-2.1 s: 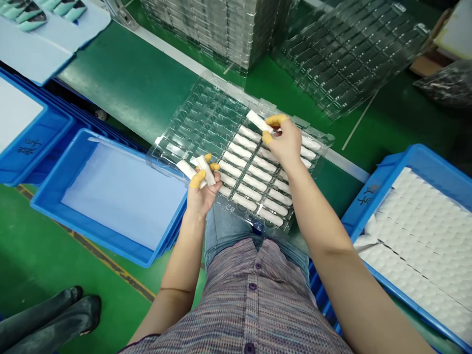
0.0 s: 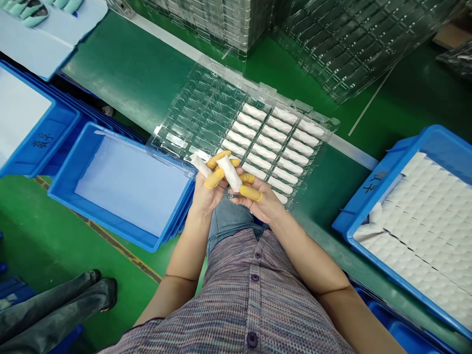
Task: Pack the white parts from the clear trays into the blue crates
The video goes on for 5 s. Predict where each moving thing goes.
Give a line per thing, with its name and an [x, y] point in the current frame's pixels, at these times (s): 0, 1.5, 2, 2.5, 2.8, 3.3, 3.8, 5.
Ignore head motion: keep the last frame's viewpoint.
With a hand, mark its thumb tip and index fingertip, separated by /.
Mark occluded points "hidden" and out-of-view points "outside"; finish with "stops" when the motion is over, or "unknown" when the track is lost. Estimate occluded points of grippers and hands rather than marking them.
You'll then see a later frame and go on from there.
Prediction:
white plastic part: [230, 174] [250, 126] [269, 94] [258, 104] stops
white plastic part: [202, 166] [212, 148] [223, 155] [225, 166] [238, 170] [230, 177] [210, 160] [208, 169]
left hand: [228, 169]/[229, 155] [219, 150]/[221, 144] [221, 149]/[224, 152] [227, 159]/[223, 152] [225, 163]/[232, 149] [221, 166]/[235, 152] [192, 162]/[182, 150] [198, 177]/[200, 157]
right hand: [235, 190]/[237, 182] [250, 136]/[256, 134] [270, 104]/[265, 103] [235, 173]/[231, 172] [236, 186]/[246, 183] [242, 186]/[236, 181] [217, 169]/[218, 162] [292, 212]/[281, 205]

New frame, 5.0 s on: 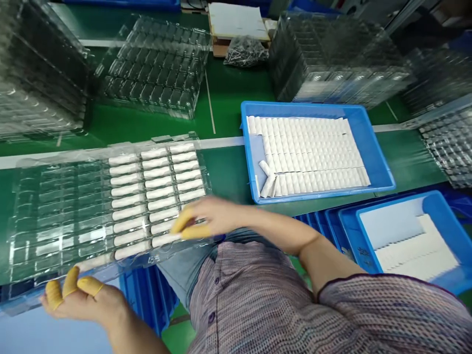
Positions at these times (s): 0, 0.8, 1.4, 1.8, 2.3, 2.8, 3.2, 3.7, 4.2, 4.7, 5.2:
bunch of white plastic parts: [267, 179] [266, 161] [266, 154] [227, 201] [216, 212] [217, 217] [219, 217] [222, 216] stops
left hand: [100, 273]/[83, 255] [168, 223]/[154, 214] [181, 220]/[175, 211] [232, 196]/[236, 184] [213, 207]/[214, 199] [213, 206]/[217, 197] [218, 207]/[222, 202] [228, 210]/[227, 207] [236, 219]/[232, 208] [233, 215]/[230, 207] [229, 219]/[229, 211]
right hand: [178, 236]/[170, 237] [269, 166]/[272, 162] [266, 162]/[267, 161] [229, 207]/[233, 207] [271, 144]/[270, 136] [261, 160]/[260, 136] [255, 157]/[255, 132] [255, 179]/[248, 139] [263, 183]/[250, 159] [279, 167]/[269, 153] [244, 226]/[220, 207]

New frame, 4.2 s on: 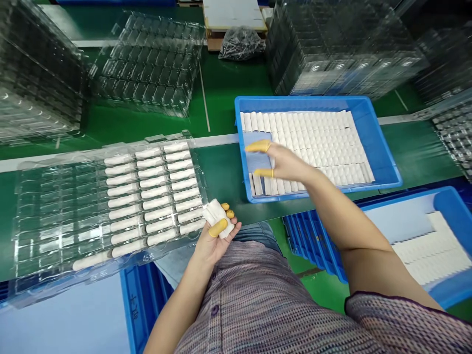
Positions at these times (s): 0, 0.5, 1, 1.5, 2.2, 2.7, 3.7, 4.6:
bunch of white plastic parts: [218, 218] [217, 219] [213, 218] [179, 236] [175, 232] [161, 255] [133, 264] [122, 267]
white plastic part: hidden hidden hidden hidden hidden hidden [130, 252] [138, 243]
left hand: [227, 220]/[224, 207] [225, 215]/[222, 207] [217, 219]/[220, 211] [198, 230]/[191, 222] [142, 275]/[141, 219] [174, 256]/[167, 244] [127, 261]/[151, 239] [136, 254]/[133, 241]
right hand: [256, 182]/[243, 158] [276, 165]/[266, 151] [234, 226]/[207, 208] [189, 250]/[164, 227] [151, 213]/[166, 221] [129, 246]/[145, 247] [140, 264]/[126, 223] [149, 257]/[166, 239]

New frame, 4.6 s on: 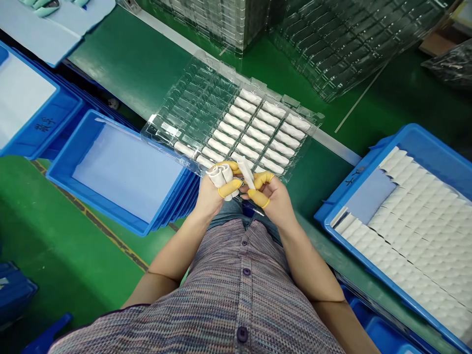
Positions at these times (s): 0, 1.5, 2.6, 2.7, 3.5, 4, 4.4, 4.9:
bunch of white plastic parts: [223, 180] [158, 164] [166, 169] [167, 171] [160, 165] [168, 169] [183, 169] [181, 169]
white plastic part: [246, 175] [192, 137] [187, 139] stops
white plastic part: hidden hidden [177, 160] [179, 162] [194, 128] stops
left hand: [243, 182]/[235, 169] [150, 153]/[162, 150] [168, 159]/[181, 148] [168, 161]/[183, 149] [159, 153]/[164, 148] [167, 156]/[174, 141] [185, 161]/[183, 141] [186, 158]/[188, 152]
right hand: [244, 191]/[255, 189] [201, 146]/[201, 138] [187, 164]/[195, 167] [189, 164]/[193, 168] [204, 133]/[201, 130] [181, 172]/[183, 169] [185, 181]/[200, 173] [192, 178]/[210, 166]

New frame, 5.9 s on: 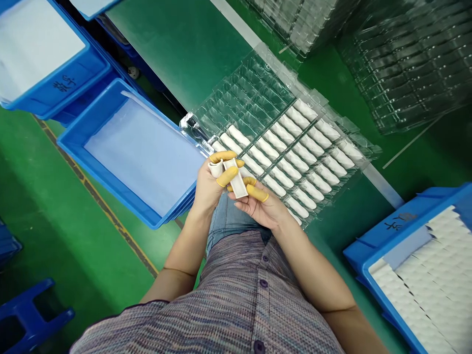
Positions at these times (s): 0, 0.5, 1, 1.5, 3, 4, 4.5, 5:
bunch of white plastic parts: [217, 171] [201, 168] [209, 173] [233, 185] hidden hidden hidden hidden
white plastic part: [235, 178] [255, 126] [248, 127] stops
white plastic part: hidden hidden hidden [250, 180] [242, 179] [254, 116] stops
white plastic part: hidden hidden hidden hidden [225, 180] [219, 162] [230, 164] [232, 167]
left hand: [240, 167]/[232, 157] [196, 150]/[201, 153] [204, 159]/[210, 152] [245, 173]/[243, 162] [235, 172]/[243, 162] [214, 151]/[210, 146] [222, 152]/[222, 147] [237, 154]/[231, 141]
right hand: [247, 187]/[241, 184] [257, 140]/[261, 132] [240, 155]/[236, 151] [243, 193]/[249, 193] [251, 185]/[242, 187] [262, 124]/[263, 122] [245, 170]/[242, 175] [244, 176]/[244, 177]

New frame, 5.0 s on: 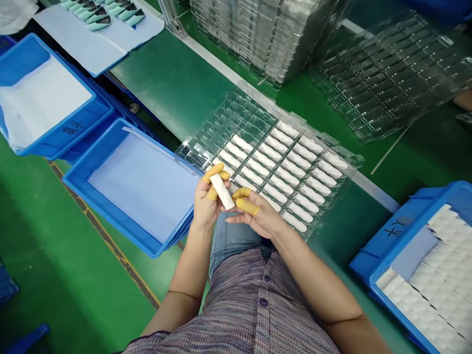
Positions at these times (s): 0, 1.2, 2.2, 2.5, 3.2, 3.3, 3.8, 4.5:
white plastic part: [222, 192] [252, 133] stops
bunch of white plastic parts: hidden hidden hidden [419, 269] [430, 251] [429, 249] [442, 259] [370, 263]
left hand: [225, 180]/[219, 167] [239, 173]/[236, 159] unknown
right hand: [233, 200]/[236, 199] [259, 142]/[257, 135] [420, 258]/[409, 245] [409, 272]/[424, 268] [418, 256]/[436, 253] [420, 256]/[437, 254] [430, 260]/[447, 262] [360, 278]/[363, 251]

